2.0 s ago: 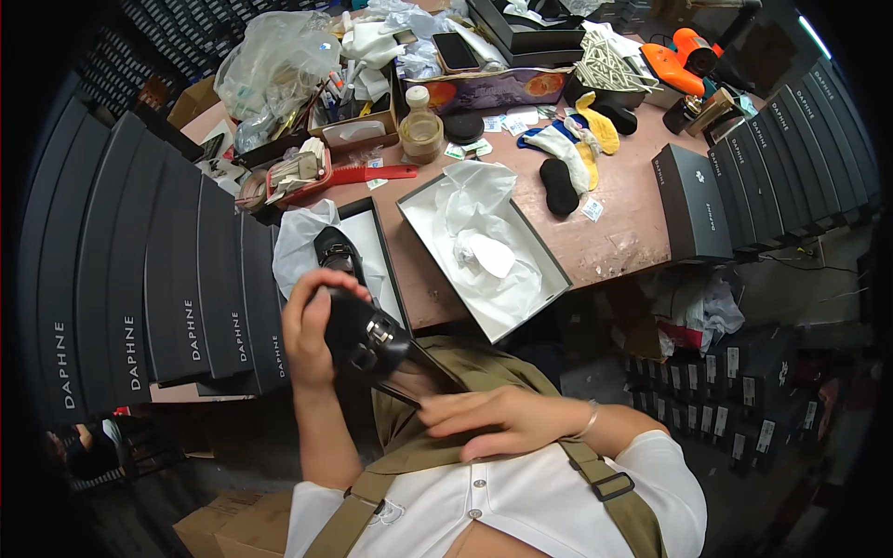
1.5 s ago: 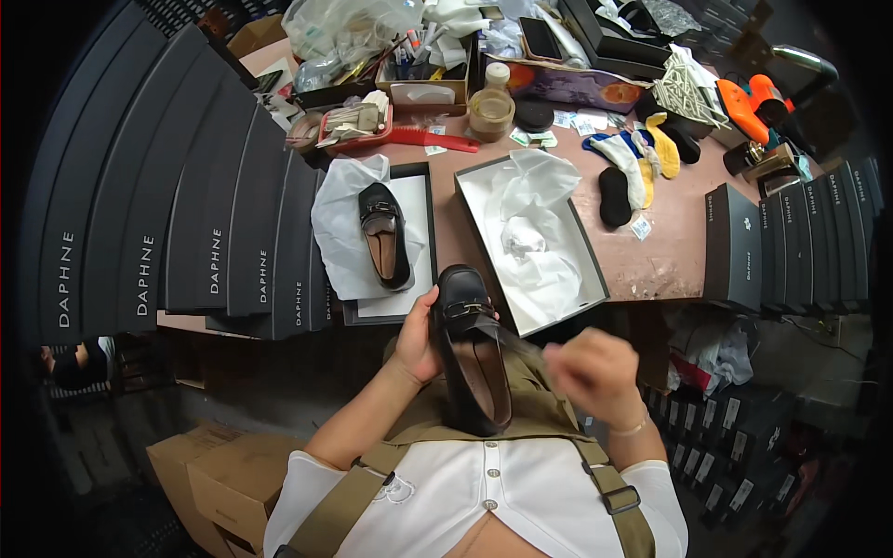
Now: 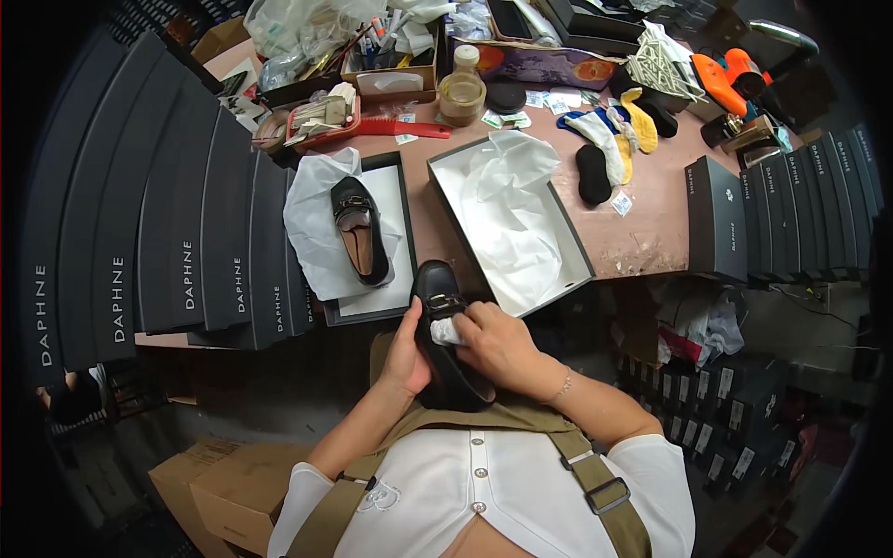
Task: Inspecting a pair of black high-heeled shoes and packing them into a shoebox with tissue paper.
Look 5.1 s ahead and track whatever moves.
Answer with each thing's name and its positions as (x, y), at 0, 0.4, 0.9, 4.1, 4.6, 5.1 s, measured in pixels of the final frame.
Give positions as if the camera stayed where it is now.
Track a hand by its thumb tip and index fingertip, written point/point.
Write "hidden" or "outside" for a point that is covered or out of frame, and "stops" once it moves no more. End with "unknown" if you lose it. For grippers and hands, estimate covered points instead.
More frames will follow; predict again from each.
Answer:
black high-heeled loafer: (446, 338) (452, 333) (469, 331) (400, 188) (384, 179) (373, 220)
crumpled white paper wad: (446, 331) (454, 322) (472, 338) hidden hidden hidden
black oval polishing sponge: (593, 174) (593, 174) (593, 174) (591, 153) (506, 73) (499, 256)
left hand: (415, 297)/(449, 298) (460, 331)/(442, 298) (473, 344)/(457, 298) (420, 196)/(437, 199) (410, 180)/(412, 178) (406, 223)/(410, 215)
right hand: (462, 349)/(465, 330) (474, 336)/(478, 331) (496, 349)/(502, 346) (577, 178)/(587, 163) (523, 103)/(515, 84) (503, 285)/(483, 250)

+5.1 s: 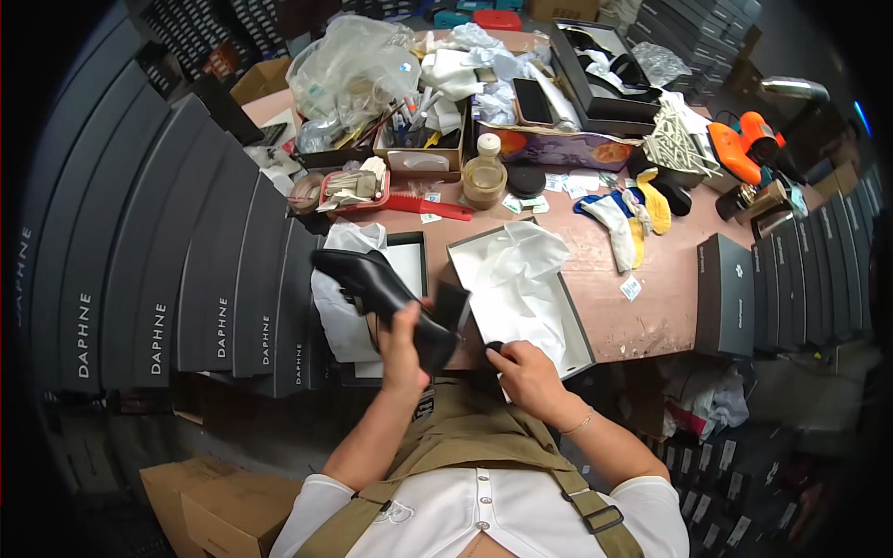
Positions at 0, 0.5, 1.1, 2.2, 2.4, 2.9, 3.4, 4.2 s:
black high-heeled loafer: (391, 304) (402, 325) (409, 334) (422, 343) (452, 361) (462, 354) (483, 305) (471, 347)
black oval polishing sponge: (497, 353) (510, 353) (505, 336) (508, 400) (502, 393) (485, 372) (596, 245) (601, 245)
left hand: (419, 311)/(425, 302) (410, 326)/(438, 315) (394, 340)/(437, 305) (403, 406)/(435, 350) (420, 408)/(457, 358) (432, 386)/(486, 368) (500, 362)/(480, 315) (446, 375)/(447, 330)
right hand: (503, 371)/(487, 340) (516, 374)/(503, 351) (509, 350)/(496, 331) (528, 412)/(505, 396) (485, 421)/(463, 411) (508, 361)/(505, 341) (573, 280)/(590, 244) (490, 376)/(503, 324)

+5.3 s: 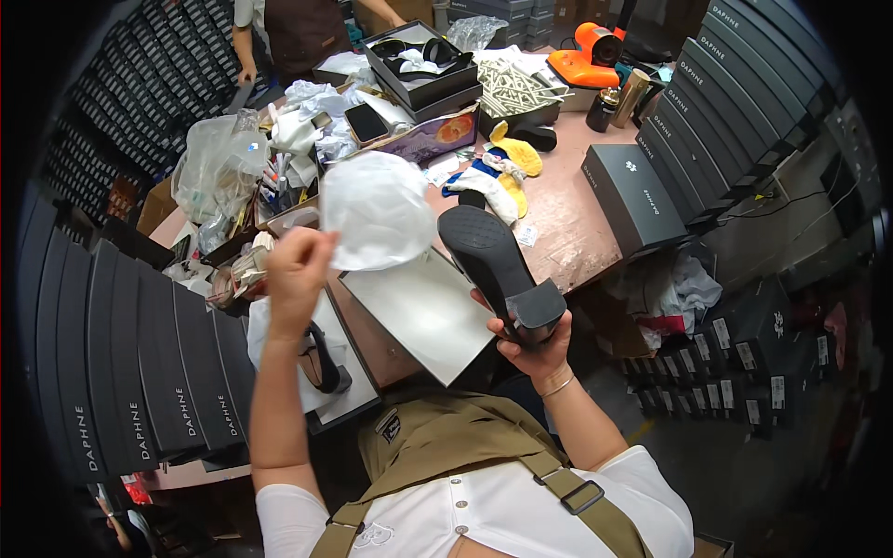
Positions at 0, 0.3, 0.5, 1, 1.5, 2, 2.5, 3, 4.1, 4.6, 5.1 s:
black high-heeled loafer: (500, 273) (512, 318) (470, 343) (449, 331) (462, 303) (448, 295) (269, 319) (505, 351) (412, 322) (402, 323) hidden
black high-heeled loafer: (321, 359) (321, 359) (321, 359) (321, 359) (321, 359) (321, 359) (321, 359) (321, 359) (321, 359) (307, 355) (340, 354)
white tissue shoe bag: (377, 212) (447, 226) (456, 255) (444, 255) (459, 289) (460, 292) (291, 323) (494, 351) (410, 314) (422, 330) (422, 330)
left hand: (331, 238)/(322, 247) (404, 267)/(399, 267) (407, 300)/(411, 290) (391, 306)/(387, 293) (489, 378)/(494, 361) (518, 406)/(520, 385) (304, 359)/(298, 340) (460, 364)/(459, 301) (434, 324)/(433, 321) (311, 351)/(292, 338) (333, 377)/(334, 376)
right hand: (576, 308)/(505, 283) (575, 360)/(526, 329) (505, 370)/(488, 324) (473, 349)/(457, 323) (477, 298)/(467, 275) (459, 304)/(458, 274) (407, 412)/(384, 372) (529, 337)/(498, 337) (433, 340)/(438, 301) (345, 293)/(343, 276) (249, 259)/(250, 258)

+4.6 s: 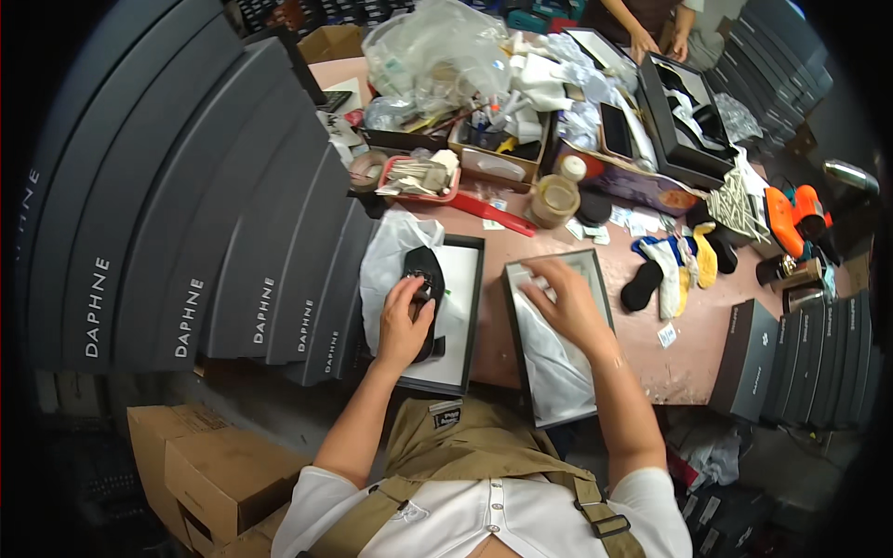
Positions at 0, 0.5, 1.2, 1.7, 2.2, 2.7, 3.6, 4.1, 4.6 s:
black high-heeled loafer: (421, 300) (442, 310) (448, 324) (448, 323) (451, 325) (453, 324) (467, 314) (566, 352) (519, 367)
white tissue shoe bag: (389, 272) (389, 272) (389, 272) (389, 272) (389, 272) (389, 272) (389, 272) (424, 276) (428, 307)
small translucent plastic sheet: hidden hidden (402, 229) (401, 227) (414, 144) (391, 159) (470, 339) hidden hidden
left hand: (434, 306)/(424, 280) (429, 334)/(424, 328) (443, 355)/(443, 350) (443, 356)/(440, 350) (447, 356)/(443, 350) (449, 354)/(445, 348) (461, 360)/(445, 325) (424, 233)/(409, 228) (402, 339)/(391, 327)
right hand: (522, 288)/(526, 268) (416, 162)/(416, 161) (408, 225)/(415, 219) (412, 221)/(413, 216) (416, 152)/(416, 144) (403, 152)/(406, 156) (463, 406)/(482, 344) (603, 431)/(565, 380) (554, 396)/(528, 377)

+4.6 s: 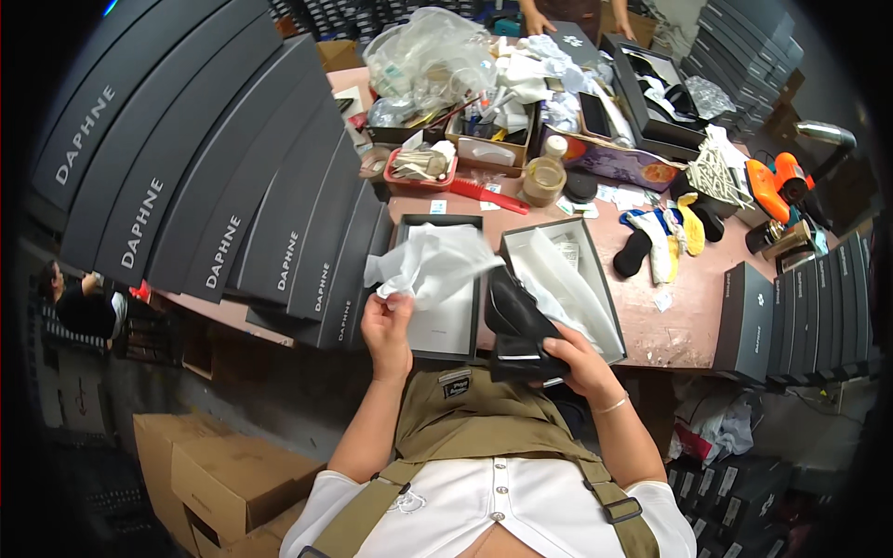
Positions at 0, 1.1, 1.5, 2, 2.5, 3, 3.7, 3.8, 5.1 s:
black high-heeled loafer: (520, 324) (493, 330) (512, 302) (518, 280) (393, 270) (662, 357) (563, 286) stops
white tissue shoe bag: (433, 265) (431, 278) (498, 288) (515, 280) (410, 286) (649, 364) (562, 295) (563, 296) (566, 289)
small white paper tag: hidden hidden (417, 298) (417, 298) (417, 298) (417, 298) (426, 298) (426, 298) (403, 311)
left hand: (410, 299)/(399, 288) (433, 296)/(439, 283) (497, 355)/(521, 346) (538, 416)/(560, 401) (405, 314)/(403, 298) (560, 321)/(559, 276) (432, 311)/(411, 277) (433, 312)/(409, 279) (410, 316)/(403, 308)
right hand: (555, 339)/(530, 330) (558, 334)/(514, 336) (528, 332)/(511, 305) (507, 307)/(501, 282) (450, 390)/(439, 364) (666, 347)/(648, 325) (558, 273)/(570, 249) (559, 273)/(571, 246) (442, 298)/(431, 282)

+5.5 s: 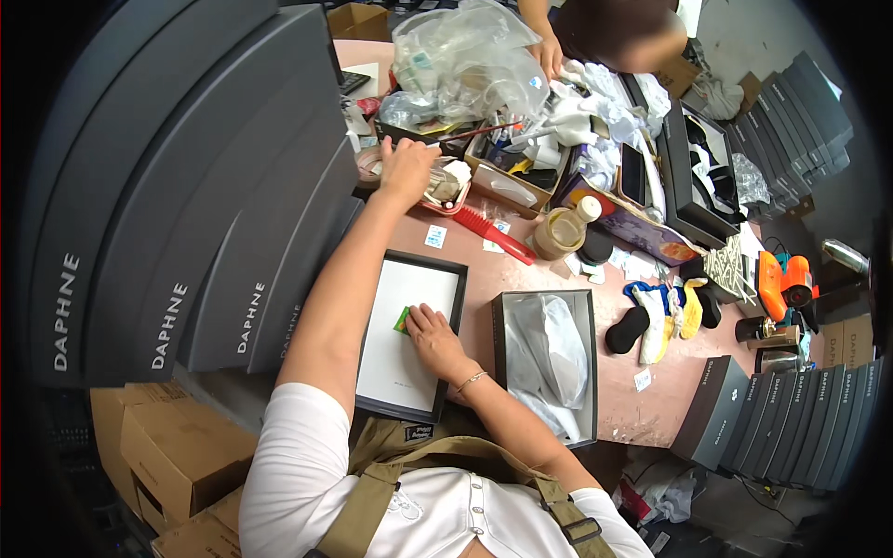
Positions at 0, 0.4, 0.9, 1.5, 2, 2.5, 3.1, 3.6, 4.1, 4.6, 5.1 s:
gray shoebox base with white interior: (546, 368) (546, 368) (546, 368) (546, 368) (546, 368) (538, 374) (717, 402) (719, 418) (721, 437) stops
gray DAPHNE shoebox lid: (406, 336) (417, 333) (432, 329) (430, 367) (604, 385) (547, 369) (739, 406) (741, 422) (742, 442) stops
gray DAPHNE shoebox with lid: hidden hidden hidden hidden hidden hidden hidden hidden (358, 224) (504, 357) (527, 352)
left hand: (424, 161)/(436, 150) (400, 290)/(404, 293) (423, 363)/(418, 362) (395, 407)/(403, 395) (537, 440)/(541, 390) (501, 364)/(499, 353) (575, 476)/(597, 453) (477, 437)/(488, 406) (377, 413)/(394, 322) (459, 380)/(460, 369) (417, 363)/(418, 324)
right hand: (417, 335)/(410, 315) (415, 336)/(406, 321) (563, 389)/(607, 364) (544, 343)/(559, 336) (627, 398)/(623, 377) (566, 364)/(571, 362) (731, 427)/(758, 415) unknown

